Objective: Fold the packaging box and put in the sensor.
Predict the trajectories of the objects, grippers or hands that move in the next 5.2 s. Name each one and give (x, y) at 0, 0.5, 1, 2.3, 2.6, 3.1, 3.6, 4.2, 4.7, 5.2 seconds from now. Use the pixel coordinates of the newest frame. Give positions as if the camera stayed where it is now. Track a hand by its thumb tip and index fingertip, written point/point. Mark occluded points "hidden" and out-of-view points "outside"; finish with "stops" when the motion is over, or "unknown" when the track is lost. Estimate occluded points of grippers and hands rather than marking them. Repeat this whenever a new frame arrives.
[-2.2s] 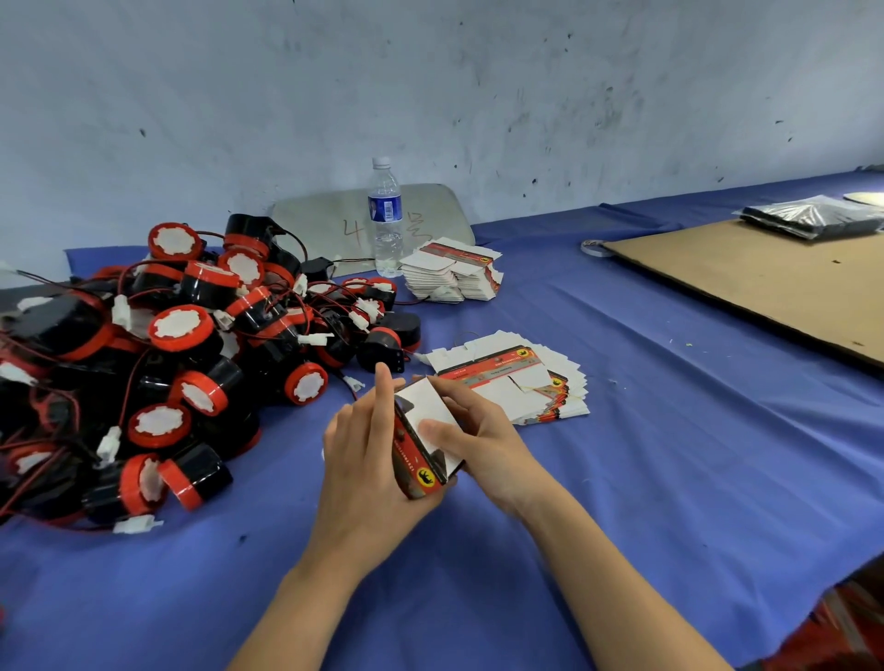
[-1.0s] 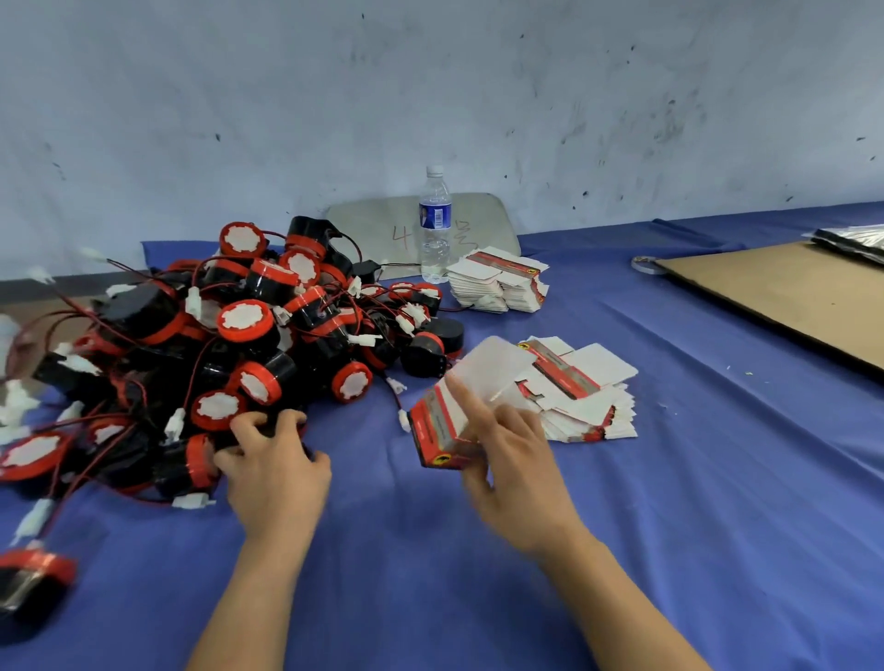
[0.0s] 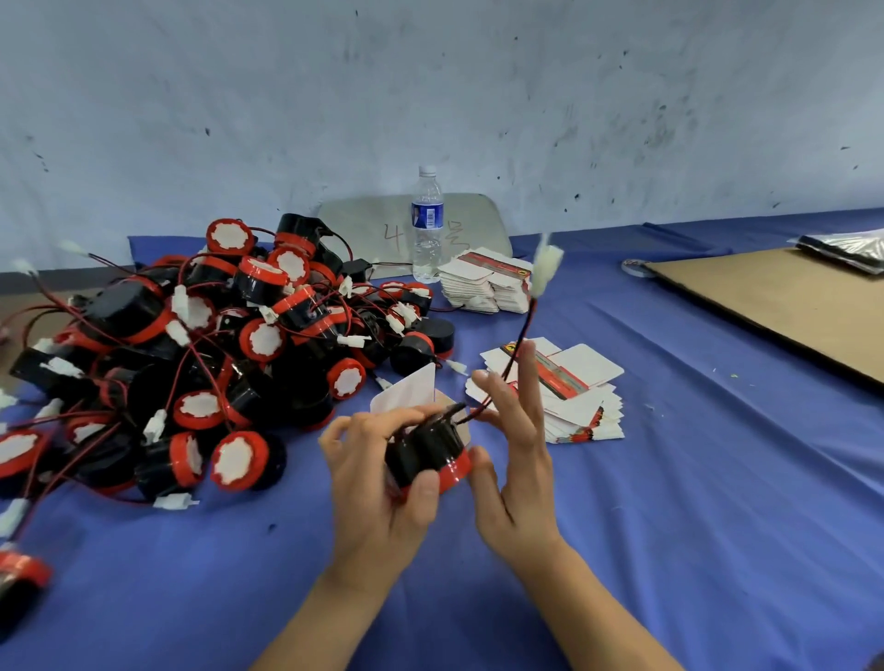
red and white packaging box: (421, 412) (421, 412) (421, 412) (436, 462) (435, 463) (440, 464) (442, 464) (449, 450) (449, 444) (444, 452)
black and red wired sensor: (428, 451) hidden (393, 443) (417, 454) (419, 460) (431, 461) (440, 466) (450, 455) (449, 450) (449, 445)
left hand: (432, 450)/(425, 409) (344, 415)/(348, 411) (374, 427)/(369, 421) (424, 440)/(425, 416) (425, 443)/(429, 419) (423, 435)/(431, 412) (427, 429)/(433, 380) (434, 472)/(445, 407) (445, 452)/(463, 396) (434, 465)/(449, 441)
right hand: (478, 431)/(480, 362) (428, 448)/(438, 396) (395, 461)/(424, 420) (503, 405)/(516, 411) (509, 388)/(555, 351) (510, 394)/(494, 405) (451, 435)/(453, 446) (476, 447)/(468, 400) (470, 435)/(473, 444) (449, 441)/(450, 426)

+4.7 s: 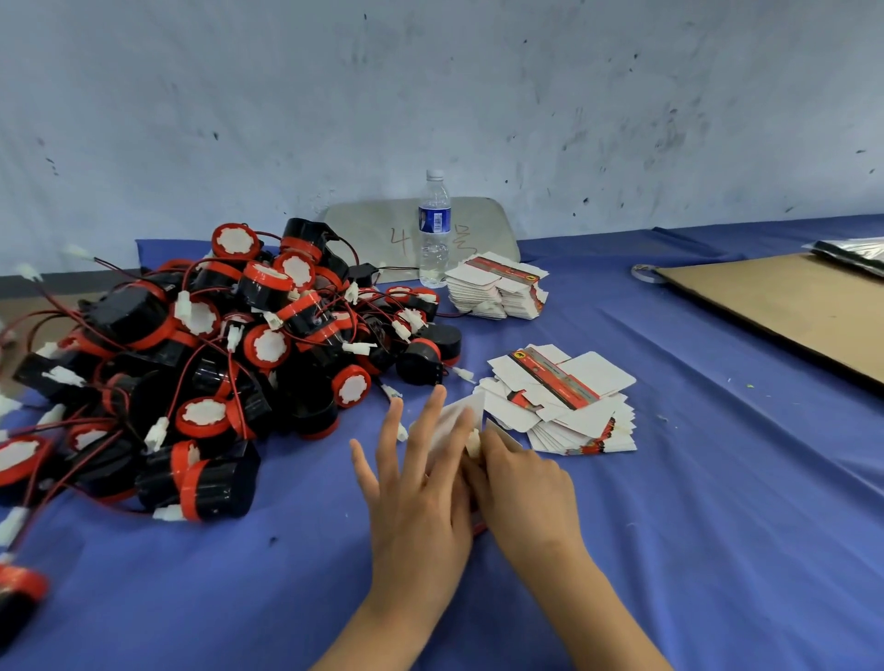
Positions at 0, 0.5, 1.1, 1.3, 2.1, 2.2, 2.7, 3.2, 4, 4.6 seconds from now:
red and white packaging box: (456, 457) (451, 465) (461, 478) (458, 474) (435, 475) (438, 474) (453, 501) (468, 494) (476, 473) (446, 460)
black and red wired sensor: (458, 470) (455, 472) (463, 481) (462, 482) (435, 479) (435, 481) (446, 500) hidden hidden hidden
left hand: (452, 465)/(471, 407) (440, 477)/(456, 453) (442, 438)/(419, 390) (458, 459)/(419, 393) (414, 450)/(386, 391) (414, 448)/(394, 392) (426, 448)/(419, 394) (445, 477)/(472, 464) (506, 507)/(497, 471) (477, 485)/(439, 426)
right hand: (478, 447)/(480, 456) (456, 453)/(458, 438) (488, 457)/(449, 453) (478, 463)/(465, 494) (459, 444)/(433, 426) (450, 461)/(423, 460) (458, 461)/(431, 431) (471, 449)/(443, 405) (490, 431)/(480, 395) (455, 460)/(431, 436)

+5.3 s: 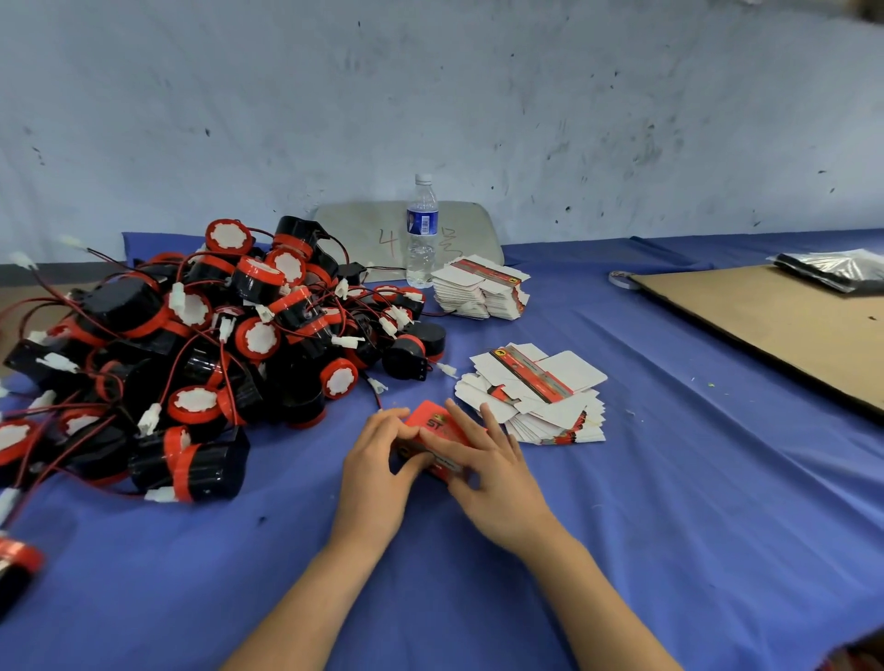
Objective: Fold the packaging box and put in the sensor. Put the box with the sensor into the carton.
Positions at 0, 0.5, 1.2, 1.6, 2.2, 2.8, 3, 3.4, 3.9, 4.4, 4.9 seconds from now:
red and white packaging box: (435, 443) (458, 462) (498, 449) (658, 404) outside hidden hidden hidden hidden hidden hidden
red and white packaging box: (536, 376) (536, 376) (536, 376) (536, 376) (536, 376) (530, 375) (517, 386) (518, 358) (454, 380) (482, 403) (477, 414)
left hand: (424, 455)/(423, 437) (488, 492)/(464, 428) (492, 472)/(463, 417) (449, 448)/(435, 398) (457, 450)/(466, 424) (457, 461)/(472, 438) (459, 460)/(476, 438) (459, 460)/(474, 438) (436, 429)/(397, 376) (457, 461)/(438, 401) (470, 462)/(446, 399)
right hand: (444, 469)/(413, 425) (488, 423)/(473, 440) (539, 392)/(514, 435) (635, 418)/(658, 381) (712, 480)/(763, 449) (484, 408)/(518, 385) (489, 411)/(519, 388) (545, 387)/(542, 392) (504, 388)/(502, 391) (513, 421)/(528, 332) (515, 401)/(507, 346)

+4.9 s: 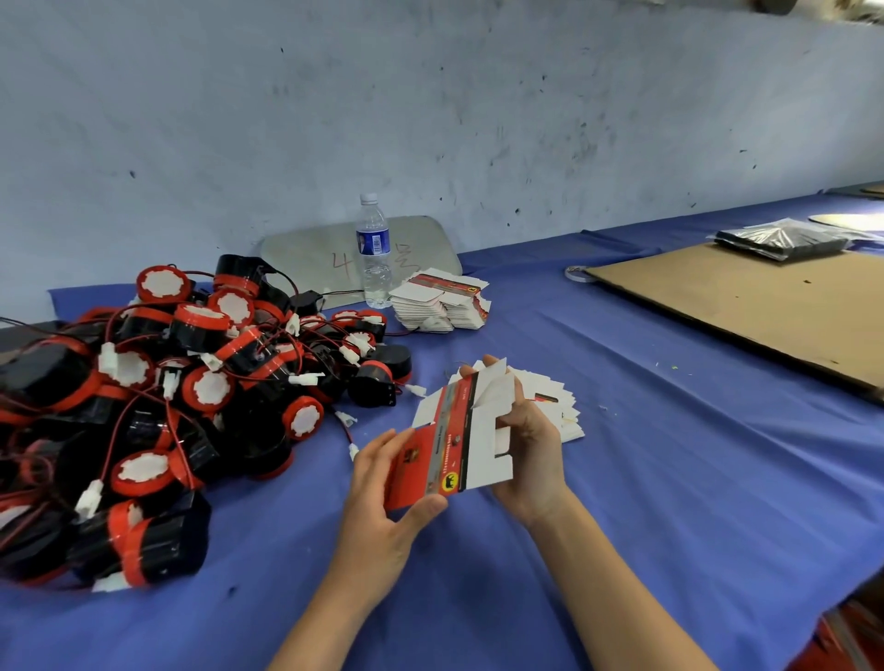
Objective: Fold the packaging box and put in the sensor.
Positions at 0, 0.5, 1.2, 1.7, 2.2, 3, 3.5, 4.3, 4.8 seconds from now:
red and white packaging box: (449, 437) (386, 453) (430, 440) (414, 447) (403, 446) (435, 469) (404, 470) (416, 450) (418, 463)
left hand: (446, 493)/(415, 425) (394, 458)/(313, 406) (448, 485)/(445, 422) (431, 472)/(432, 449) (394, 460)/(421, 437) (466, 508)/(447, 428) (436, 469)/(442, 458) (408, 473)/(374, 403) (461, 511)/(385, 402)
right hand: (486, 417)/(471, 362) (440, 410)/(386, 427) (480, 386)/(429, 382) (447, 391)/(407, 387) (412, 442)/(394, 381) (448, 448)/(426, 429) (423, 433)/(394, 427) (423, 449)/(421, 404) (407, 456)/(407, 417)

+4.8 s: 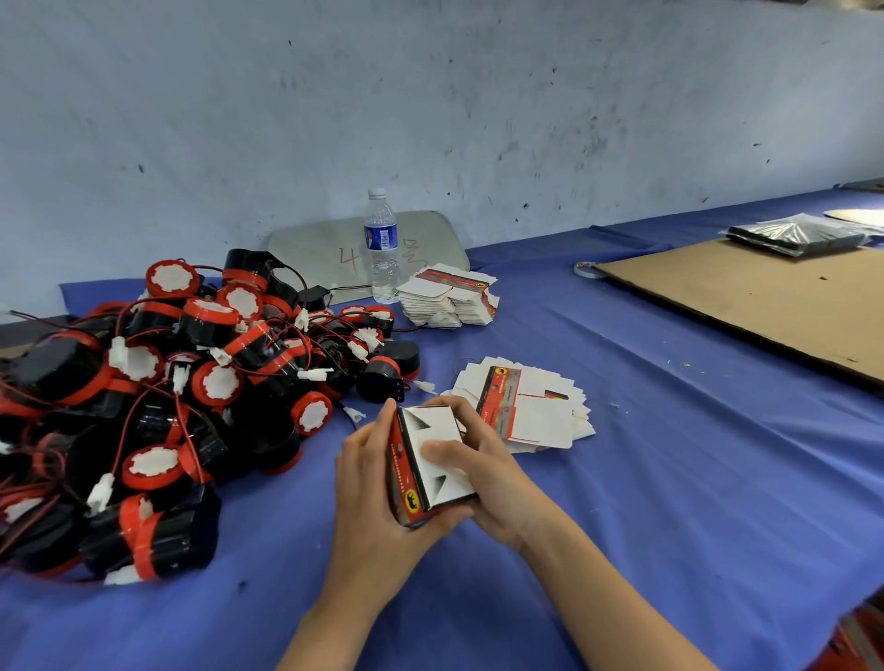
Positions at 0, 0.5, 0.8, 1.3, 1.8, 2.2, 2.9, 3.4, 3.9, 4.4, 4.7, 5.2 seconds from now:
red and white packaging box: (430, 461) (433, 465) (433, 463) (419, 441) (409, 428) (378, 488) (378, 488) (378, 488) (378, 488) (372, 498) (384, 472) (385, 463)
black and red wired sensor: (274, 447) (274, 447) (274, 447) (274, 447) (274, 447) (270, 446) (317, 486) (409, 506) (346, 484) (395, 449) (390, 482) (380, 472)
left hand: (472, 509)/(396, 398) (473, 516)/(405, 404) (475, 514)/(404, 401) (465, 490)/(367, 393) (278, 468)/(244, 403) (309, 473)/(273, 412) (271, 481)/(308, 446) (381, 486)/(400, 510) (345, 496)/(334, 511) (437, 511)/(306, 438) (408, 508)/(361, 441) (376, 517)/(394, 460)
right hand: (417, 452)/(418, 414) (431, 463)/(410, 414) (434, 461)/(407, 401) (448, 415)/(441, 386) (421, 457)/(404, 459) (413, 481)/(403, 489) (414, 473)/(385, 462) (435, 447)/(436, 410) (358, 538)/(357, 472) (394, 473)/(405, 413) (396, 485)/(389, 482) (411, 453)/(406, 446)

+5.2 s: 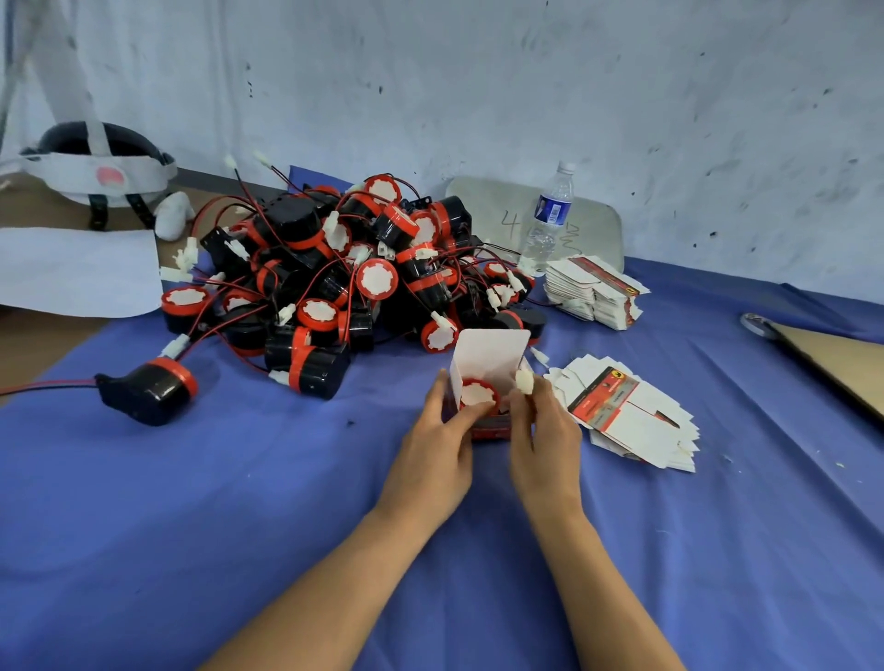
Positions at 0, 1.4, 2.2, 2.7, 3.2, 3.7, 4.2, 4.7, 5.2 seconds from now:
red and white packaging box: (488, 392) (491, 406) (492, 410) (492, 419) (496, 427) (501, 429) (486, 427) (483, 425) (480, 414)
black and red wired sensor: (478, 398) (480, 416) (480, 418) hidden hidden hidden hidden hidden hidden
left hand: (463, 429)/(496, 392) (481, 434)/(487, 417) (484, 428)/(475, 361) (477, 421)/(492, 394) (496, 446)/(495, 435) (512, 462)/(519, 429) (467, 424)/(457, 398) (457, 414)/(463, 407) (460, 430)/(467, 429)
right hand: (514, 393)/(510, 387) (510, 414)/(511, 418) (513, 402)/(499, 395) (493, 403)/(503, 391) (468, 420)/(477, 390) (499, 394)/(489, 378) (476, 420)/(473, 389) (472, 427)/(461, 396) (482, 443)/(481, 383)

